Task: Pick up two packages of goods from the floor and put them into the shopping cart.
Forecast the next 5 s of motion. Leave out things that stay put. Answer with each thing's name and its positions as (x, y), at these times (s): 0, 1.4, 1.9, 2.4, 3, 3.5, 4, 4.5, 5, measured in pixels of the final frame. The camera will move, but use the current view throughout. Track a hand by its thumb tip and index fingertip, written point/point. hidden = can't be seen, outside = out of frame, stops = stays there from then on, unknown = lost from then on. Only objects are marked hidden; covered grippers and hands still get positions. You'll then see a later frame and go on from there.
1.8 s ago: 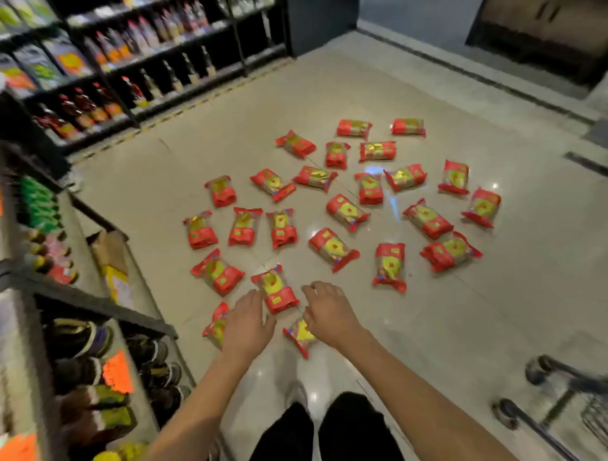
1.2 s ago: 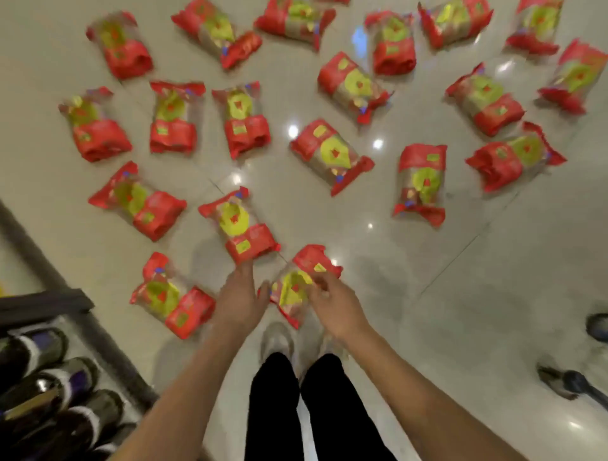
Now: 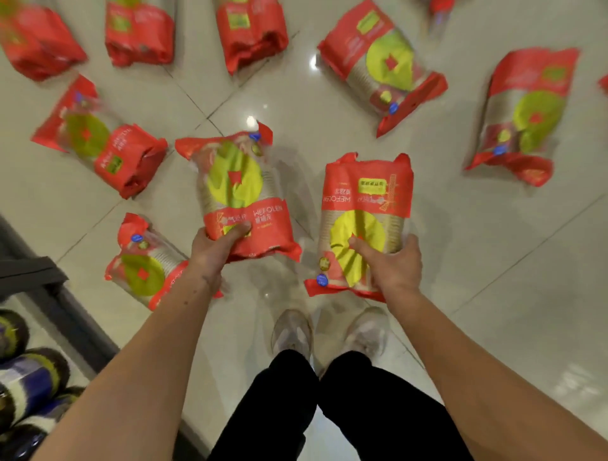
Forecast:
red and yellow noodle packet: (241, 195) hidden hidden hidden hidden hidden outside outside hidden
red and yellow noodle packet: (362, 228) hidden hidden hidden hidden hidden outside outside hidden

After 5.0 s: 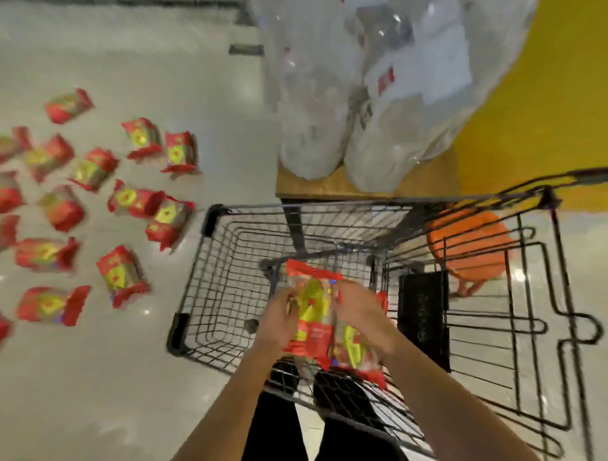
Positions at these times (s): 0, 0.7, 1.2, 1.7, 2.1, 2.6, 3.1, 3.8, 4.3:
left hand: (295, 306)/(298, 299) outside outside outside outside outside outside outside outside
right hand: (334, 299)/(337, 296) outside outside outside outside outside outside outside outside

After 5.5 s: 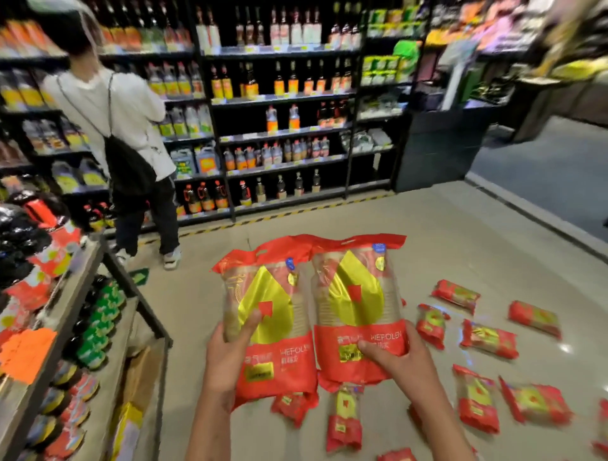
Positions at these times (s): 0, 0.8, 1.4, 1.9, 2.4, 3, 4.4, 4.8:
red and yellow noodle packet: (269, 323) outside hidden hidden hidden hidden hidden hidden
red and yellow noodle packet: (359, 309) outside hidden hidden hidden hidden hidden hidden
left hand: (263, 315)/(253, 317) outside/(567, 448) unknown
right hand: (359, 351)/(379, 328) outside unknown

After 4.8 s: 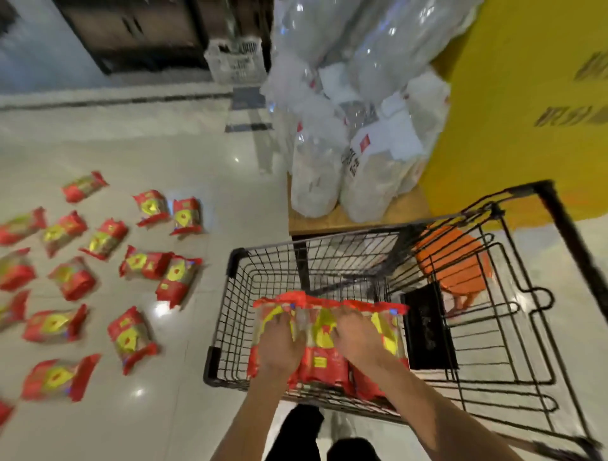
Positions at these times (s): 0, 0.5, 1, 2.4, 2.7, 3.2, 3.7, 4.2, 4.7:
left hand: (303, 329)/(293, 315) (119, 427)/(103, 411) outside outside outside outside outside outside outside
right hand: (336, 327)/(334, 313) (142, 393)/(140, 369) outside outside outside outside outside outside outside

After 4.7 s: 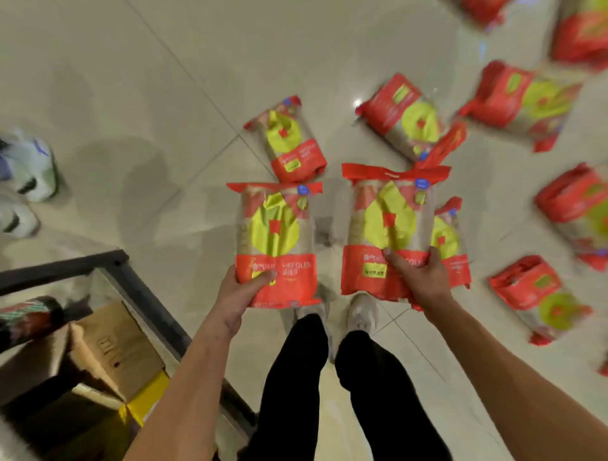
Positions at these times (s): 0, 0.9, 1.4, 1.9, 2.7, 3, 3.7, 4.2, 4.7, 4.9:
red and yellow noodle packet: (276, 244) hidden hidden hidden hidden hidden hidden outside outside outside
red and yellow noodle packet: (389, 233) hidden hidden hidden hidden hidden hidden hidden outside outside

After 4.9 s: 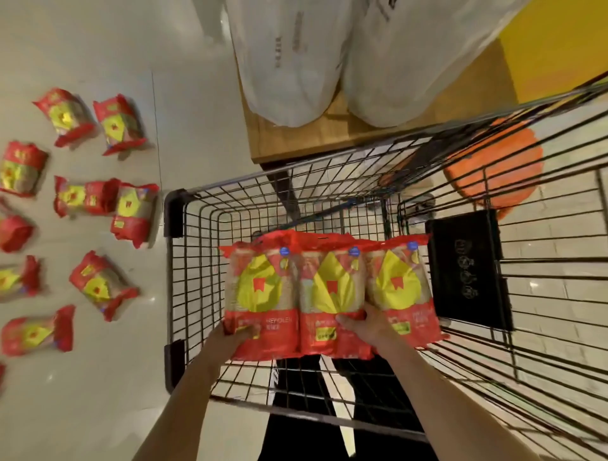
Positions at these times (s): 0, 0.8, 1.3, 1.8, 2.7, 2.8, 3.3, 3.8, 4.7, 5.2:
left hand: (264, 330)/(253, 324) (266, 331)/(231, 313) outside unknown
right hand: (335, 319)/(351, 309) (320, 332)/(316, 288) outside outside outside outside outside outside outside outside

